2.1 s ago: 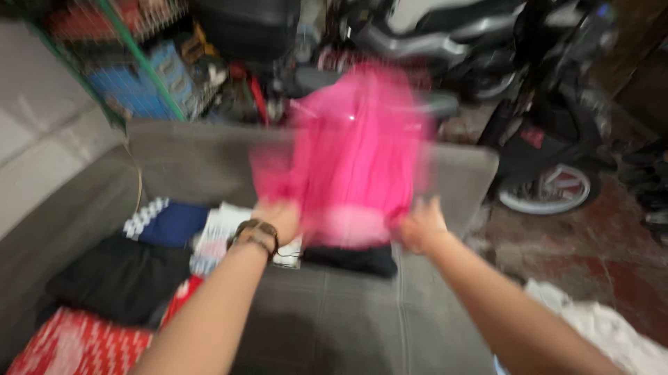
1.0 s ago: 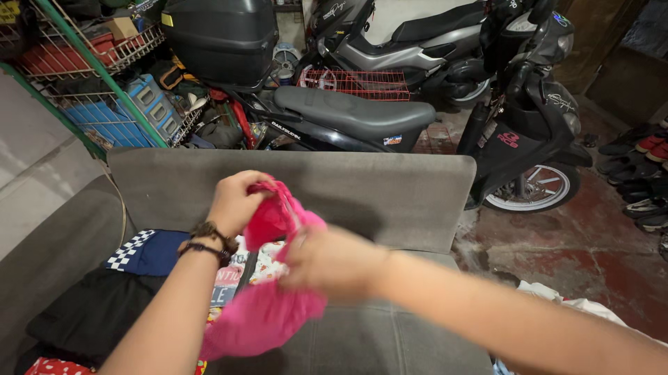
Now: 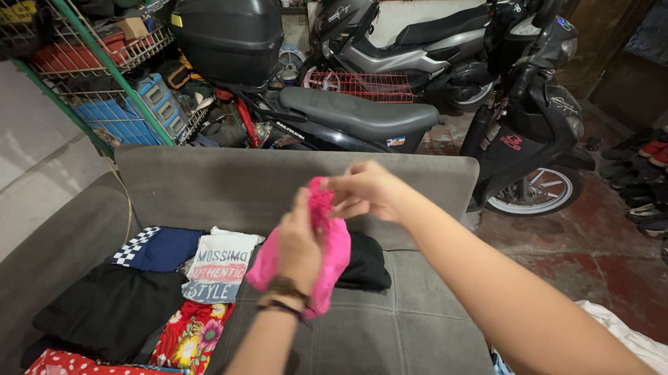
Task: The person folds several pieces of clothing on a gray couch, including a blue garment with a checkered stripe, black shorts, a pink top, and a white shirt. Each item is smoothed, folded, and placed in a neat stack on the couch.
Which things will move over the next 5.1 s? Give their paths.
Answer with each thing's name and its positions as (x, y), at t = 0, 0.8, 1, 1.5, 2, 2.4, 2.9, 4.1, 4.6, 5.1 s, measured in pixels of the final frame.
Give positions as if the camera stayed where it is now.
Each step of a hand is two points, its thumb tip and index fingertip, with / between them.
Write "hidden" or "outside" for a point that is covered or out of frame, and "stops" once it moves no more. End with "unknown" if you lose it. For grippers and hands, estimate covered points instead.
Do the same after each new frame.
pink garment with gathered elastic band: (313, 248) (327, 282) (327, 289) (345, 279) (302, 307) (308, 325) (340, 337) (345, 342) (343, 338) (326, 346)
left hand: (317, 223)/(302, 187) (269, 259)/(332, 252) (271, 272)/(312, 257) (284, 255)/(288, 271) (288, 318)/(300, 318) (242, 334)/(234, 324) (387, 369)/(385, 314) (339, 338)/(325, 333) (345, 327)/(313, 328) (322, 338)/(317, 331)
right hand: (328, 188)/(337, 186) (357, 339)/(336, 307) (373, 360)/(350, 333) (370, 294)/(350, 279) (309, 304)/(295, 290) (333, 330)/(328, 329) (403, 328)/(405, 334) (348, 338)/(353, 308) (345, 362)/(342, 319) (333, 332)/(333, 309)

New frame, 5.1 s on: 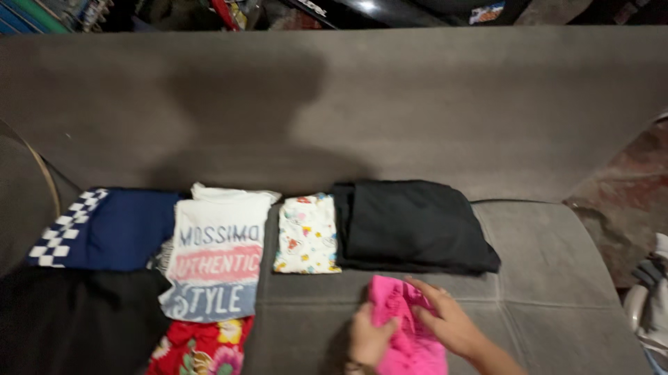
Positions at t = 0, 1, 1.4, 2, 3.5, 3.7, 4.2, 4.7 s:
pink garment with gathered elastic band: (405, 328) (290, 230) (254, 280) (274, 337) (291, 238) (263, 246) (347, 234) (405, 234)
folded black garment: (412, 227) (412, 227) (412, 227) (412, 227) (399, 216) (417, 224) (507, 221) (537, 209)
left hand: (397, 316)/(383, 303) (286, 223)/(264, 225) (232, 274)/(235, 261) (269, 333)/(241, 317) (268, 245)/(259, 243) (244, 253)/(250, 248) (326, 222)/(305, 214) (475, 236)/(459, 207)
right hand: (417, 313)/(409, 278) (373, 358)/(358, 285) (370, 355)/(356, 284) (366, 355)/(352, 282) (430, 201)/(437, 214) (450, 214)/(445, 214) (535, 204)/(563, 177) (474, 230)/(480, 199)

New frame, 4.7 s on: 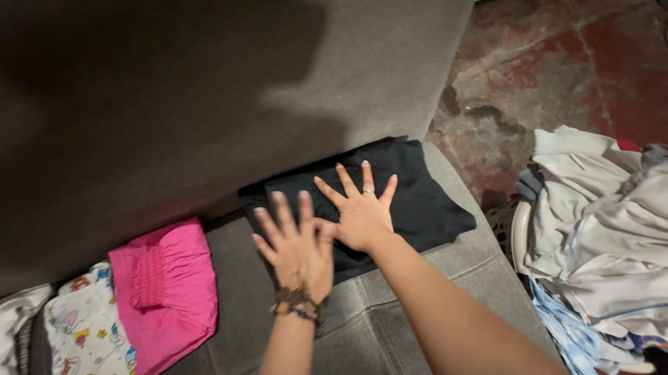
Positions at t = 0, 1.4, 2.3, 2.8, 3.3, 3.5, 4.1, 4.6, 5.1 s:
white shirt with blue piping: (621, 250) outside hidden hidden hidden hidden hidden hidden hidden
left hand: (319, 228)/(293, 198) outside unknown
right hand: (311, 225)/(316, 178) outside unknown

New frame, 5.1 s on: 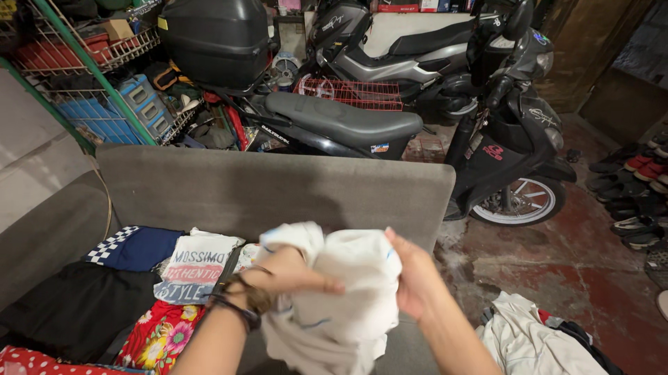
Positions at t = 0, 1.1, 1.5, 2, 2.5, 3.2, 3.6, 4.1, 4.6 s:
white shirt with blue piping: (339, 297) (340, 287) (296, 267) (341, 299) (308, 287) (322, 306) (323, 290) (351, 290) (345, 280)
left hand: (336, 252)/(339, 241) (339, 280)/(329, 265) (245, 195)/(275, 200) (323, 264)/(322, 253) (290, 216)/(275, 190) (313, 219)/(327, 209) (267, 244)/(264, 241) (339, 282)/(341, 291) (219, 249)/(281, 257)
right hand: (386, 238)/(367, 247) (369, 241)/(364, 229) (333, 279)/(330, 279) (364, 213)/(371, 207) (357, 260)/(348, 254) (343, 288)/(341, 276) (397, 221)/(391, 216) (358, 205)/(349, 206) (437, 207)/(431, 206)

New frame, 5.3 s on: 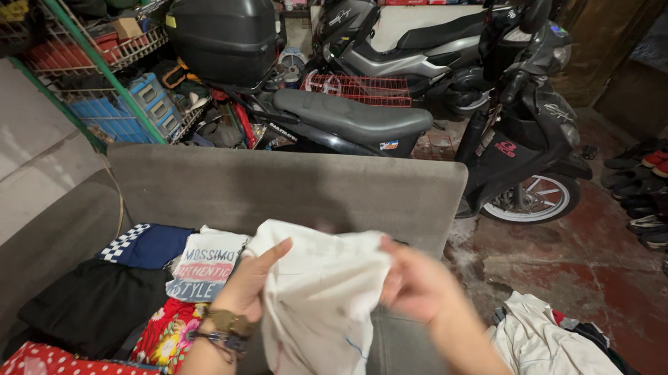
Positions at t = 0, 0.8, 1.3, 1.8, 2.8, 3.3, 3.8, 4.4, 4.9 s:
white shirt with blue piping: (318, 297) (338, 304) (346, 299) (307, 252) (318, 325) (323, 306) (335, 250) (352, 264) (355, 277)
left hand: (284, 245)/(292, 241) (304, 280)/(300, 274) (332, 226)/(335, 211) (247, 111)/(278, 109) (303, 232)/(315, 239) (296, 237)/(302, 236) (291, 219)/(288, 205) (251, 233)/(258, 238) (233, 234)/(238, 226)
right hand: (387, 239)/(373, 243) (396, 265)/(395, 223) (369, 249)/(373, 238) (328, 288)/(321, 262) (313, 281)/(319, 239) (350, 216)/(328, 227) (377, 133)/(357, 137) (478, 135)/(469, 124) (504, 187)/(491, 185)

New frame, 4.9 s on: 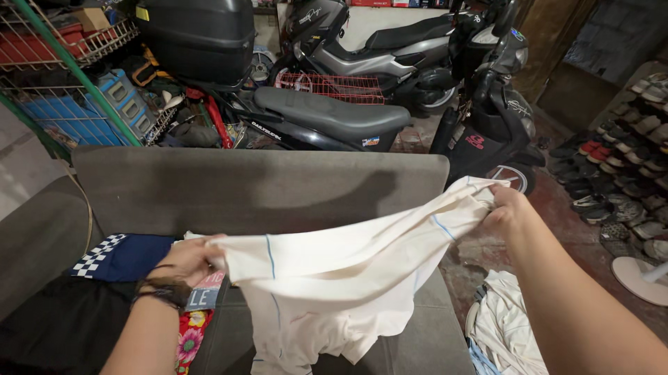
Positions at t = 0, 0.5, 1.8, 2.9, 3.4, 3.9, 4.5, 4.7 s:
white shirt with blue piping: (350, 281) (343, 262) (334, 257) (306, 216) (335, 176) (309, 237) (322, 259) (313, 269)
left hand: (219, 246)/(224, 237) (213, 236)/(234, 243) (176, 235)/(170, 224) (64, 122)/(60, 124) (71, 97)/(65, 97) (80, 148)/(97, 149) (131, 213)/(132, 216) (101, 224)/(116, 223)
right hand: (483, 186)/(471, 185) (474, 188)/(463, 195) (486, 170)/(482, 161) (480, 104)/(492, 98) (562, 48)/(557, 41) (465, 115)/(458, 120) (478, 142)/(473, 147) (509, 139)/(498, 140)

